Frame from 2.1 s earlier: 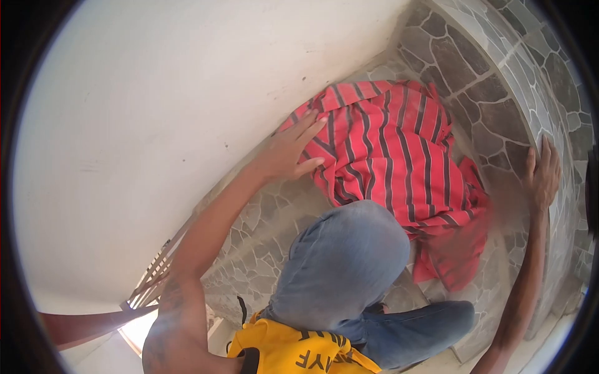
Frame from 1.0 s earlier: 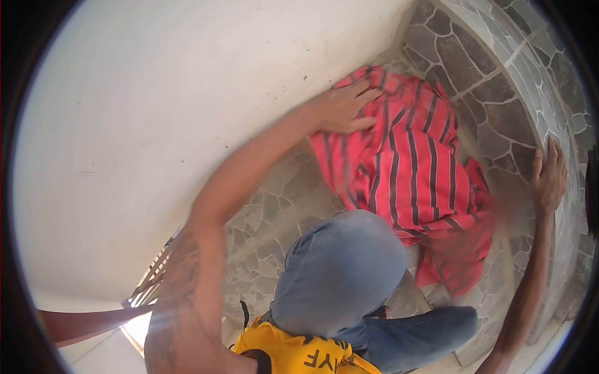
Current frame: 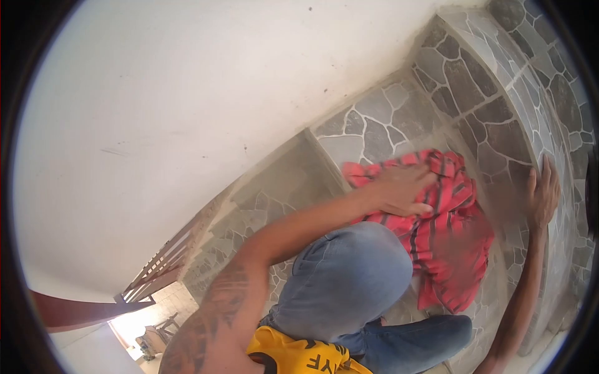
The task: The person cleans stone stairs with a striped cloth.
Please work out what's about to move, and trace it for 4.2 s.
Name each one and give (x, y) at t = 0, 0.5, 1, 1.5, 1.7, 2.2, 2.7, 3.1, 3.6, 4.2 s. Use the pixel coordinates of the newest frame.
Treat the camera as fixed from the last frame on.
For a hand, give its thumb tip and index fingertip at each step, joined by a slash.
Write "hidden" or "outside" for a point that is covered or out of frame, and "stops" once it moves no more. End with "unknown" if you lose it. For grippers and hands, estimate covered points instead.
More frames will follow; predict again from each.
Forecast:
red striped cloth: (440, 220) (442, 241) (438, 234) (433, 212) (448, 232) (443, 218) (450, 239) (437, 211) (418, 206) (448, 246)
left hand: (423, 203)/(427, 171) (410, 229)/(420, 201) (406, 204)/(420, 176) (419, 135)/(418, 107) (440, 195)/(447, 172) (448, 172)/(455, 149) (462, 208)/(476, 192) (436, 126)/(428, 105) (419, 112)/(414, 85) (471, 186)/(466, 157)
right hand: (537, 171)/(547, 156) (536, 170)/(548, 156) (532, 173)/(547, 156) (532, 174)/(548, 158) (532, 175)/(547, 159) (532, 173)/(548, 158) (531, 174)/(548, 158) (532, 173)/(548, 159) (547, 209)/(557, 196) (481, 275)/(486, 268)

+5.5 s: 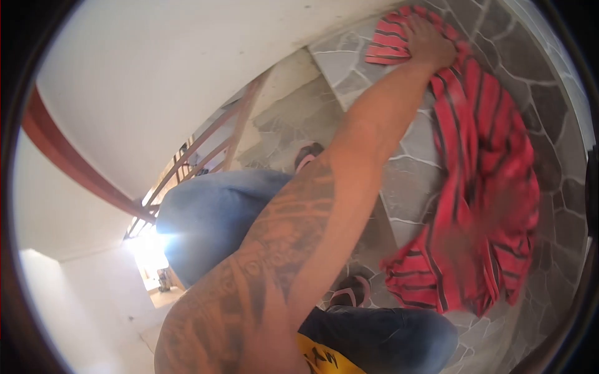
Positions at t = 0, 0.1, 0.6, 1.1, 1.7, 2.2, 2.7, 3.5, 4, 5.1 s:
red striped cloth: (477, 178) (475, 181) (477, 190) (473, 228) (451, 190) (469, 206) (465, 193) (457, 185) (455, 198) (452, 172)
left hand: (450, 41)/(423, 17) (458, 46)/(432, 23) (461, 64)/(445, 37) (508, 160)/(502, 126) (474, 97)/(463, 62) (477, 101)/(467, 81) (486, 118)/(476, 82) (482, 94)/(464, 62) (505, 175)/(502, 140) (479, 112)/(470, 77)

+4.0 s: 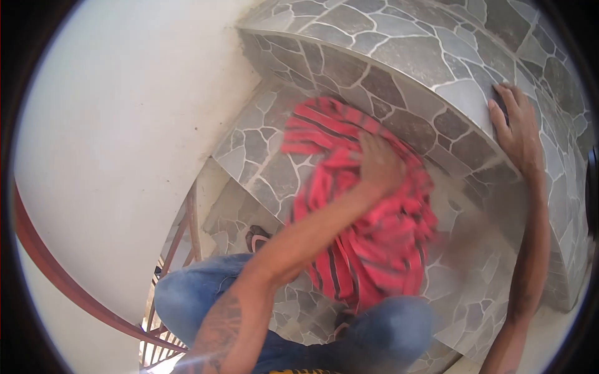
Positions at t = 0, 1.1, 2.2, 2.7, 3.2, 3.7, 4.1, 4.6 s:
red striped cloth: (367, 208) (354, 191) (319, 176) (364, 200) (366, 200) (313, 176) (383, 211) (318, 176)
left hand: (398, 161)/(378, 138) (347, 132)/(329, 110) (334, 118)/(318, 105) (376, 153)/(360, 125) (416, 179)/(402, 153) (317, 110)/(296, 97) (445, 208)/(435, 179) (323, 111)/(303, 95)

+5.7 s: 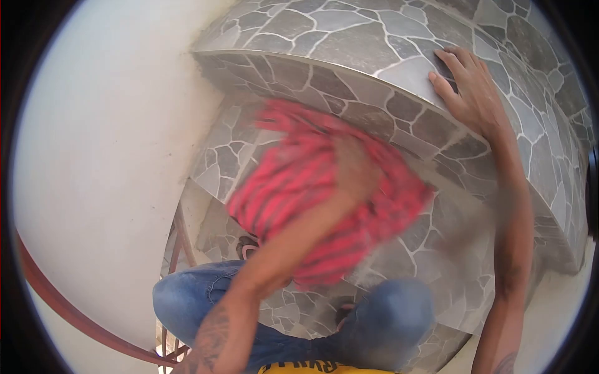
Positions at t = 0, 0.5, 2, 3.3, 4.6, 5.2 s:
red striped cloth: (328, 192) (302, 179) (257, 179) (313, 200) (288, 205) (288, 214)
left hand: (376, 166)/(353, 138) (293, 125)/(275, 109) (259, 160)/(255, 133) (364, 178)/(364, 153) unknown
right hand: (435, 75)/(443, 52) (443, 80)/(446, 57) (439, 74)/(441, 51) (377, 203)/(400, 190) (232, 127)/(253, 139) (248, 212)/(247, 192)

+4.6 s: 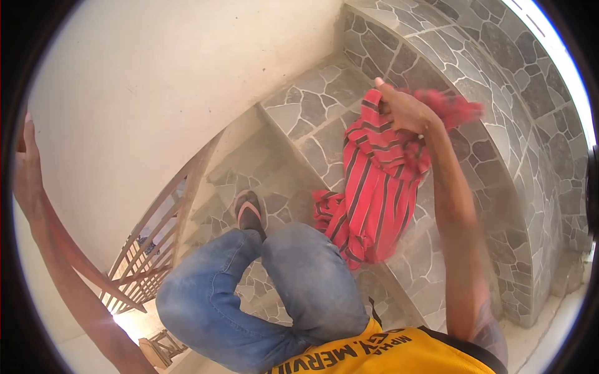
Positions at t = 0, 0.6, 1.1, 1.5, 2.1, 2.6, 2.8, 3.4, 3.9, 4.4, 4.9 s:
red striped cloth: (379, 173) (374, 180) (365, 166) (366, 161) (362, 155) (357, 174) (357, 158) (354, 175) (377, 184) (412, 180) (425, 163)
right hand: (374, 87)/(372, 105) (335, 162)/(341, 144) (341, 123)/(345, 114) (354, 118)/(362, 108) (349, 104)/(361, 103) (344, 114)/(355, 112) (340, 108)/(353, 106) (330, 149)/(338, 137) (379, 149)/(388, 140) (385, 135)/(389, 122) (366, 123)/(375, 117)

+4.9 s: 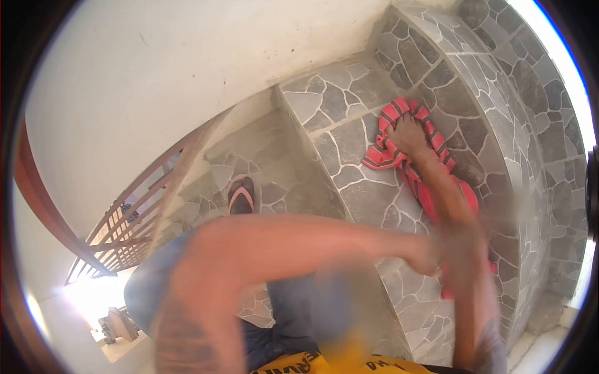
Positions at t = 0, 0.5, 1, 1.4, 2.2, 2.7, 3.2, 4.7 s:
red striped cloth: (435, 182) (406, 165) (417, 157) (400, 159) (386, 149) (385, 147) (376, 139) (363, 136)
left hand: (434, 273)/(437, 249) (309, 230)/(316, 196) (313, 243)/(324, 210) (312, 242)/(321, 211) (317, 244)/(323, 221) (317, 240)/(318, 224) (315, 254)/(320, 230) (311, 268)/(318, 245)
right hand: (384, 129)/(394, 125) (329, 143)/(337, 137) (361, 130)/(363, 126) (331, 146)/(334, 141) (330, 145)/(334, 141) (320, 145)/(318, 135) (306, 138)/(314, 134) (312, 143)/(314, 132)

